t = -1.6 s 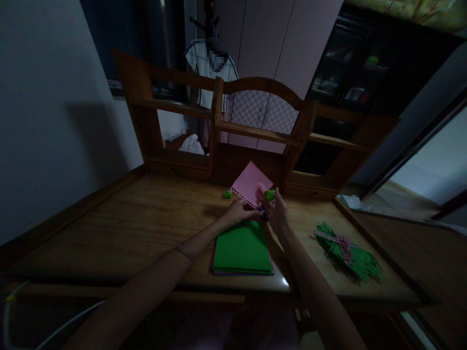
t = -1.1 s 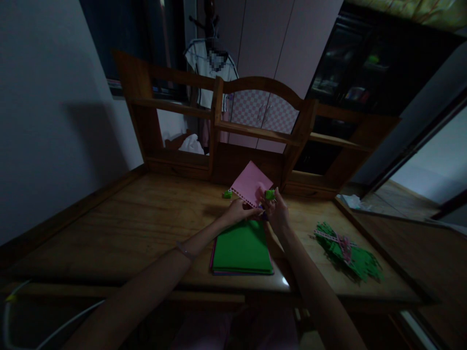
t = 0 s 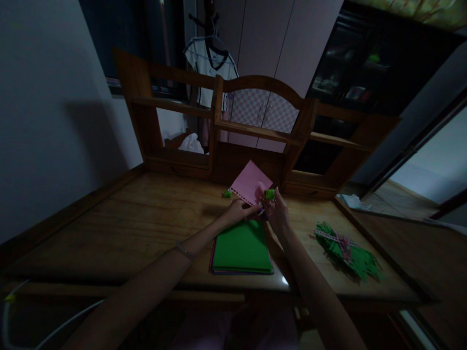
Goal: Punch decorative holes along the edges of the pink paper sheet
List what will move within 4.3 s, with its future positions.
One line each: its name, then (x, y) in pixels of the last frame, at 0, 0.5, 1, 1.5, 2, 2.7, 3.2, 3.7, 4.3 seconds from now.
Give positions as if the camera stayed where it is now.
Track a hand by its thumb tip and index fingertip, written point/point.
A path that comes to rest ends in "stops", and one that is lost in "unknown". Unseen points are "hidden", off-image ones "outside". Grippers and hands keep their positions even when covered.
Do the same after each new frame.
pink paper sheet: (251, 184) (250, 183) (242, 178) (234, 173) (234, 173) (231, 175) (236, 176) stops
green craft punch: (269, 194) (269, 195) (275, 192) (249, 205) (246, 211) stops
purple craft punch: (260, 210) (260, 210) (260, 210) (260, 210) (258, 208) (259, 197) (254, 195) stops
left hand: (261, 207)/(257, 211) (257, 202)/(255, 209) (248, 192)/(250, 198) (238, 187)/(241, 201) (237, 186)/(238, 203) (239, 188)/(240, 202) (245, 191)/(248, 193) stops
right hand: (275, 189)/(268, 191) (274, 189)/(268, 191) (280, 189)/(273, 188) (247, 209)/(250, 203) (251, 204)/(249, 201) (261, 198)/(261, 195) (256, 200)/(256, 194) stops

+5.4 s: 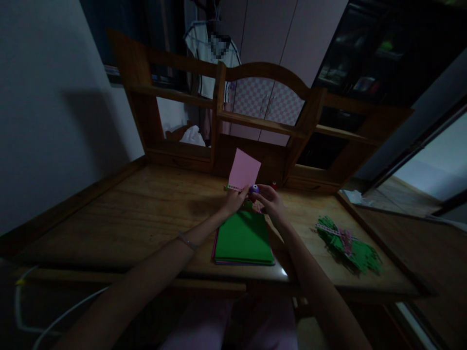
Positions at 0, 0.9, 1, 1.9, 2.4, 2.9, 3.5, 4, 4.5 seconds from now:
pink paper sheet: (244, 170) (250, 172) (247, 172) (252, 174) (250, 173) (250, 173) (251, 173) stops

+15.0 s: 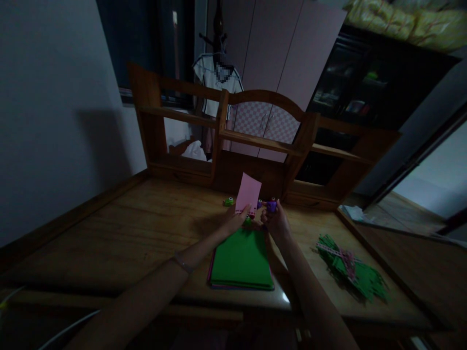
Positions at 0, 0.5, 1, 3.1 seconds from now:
purple craft punch: (271, 206) (261, 215) (270, 210) (261, 215)
right hand: (277, 200)/(265, 206) (253, 216)/(258, 218) (275, 201)/(268, 213) (259, 215)/(259, 212)

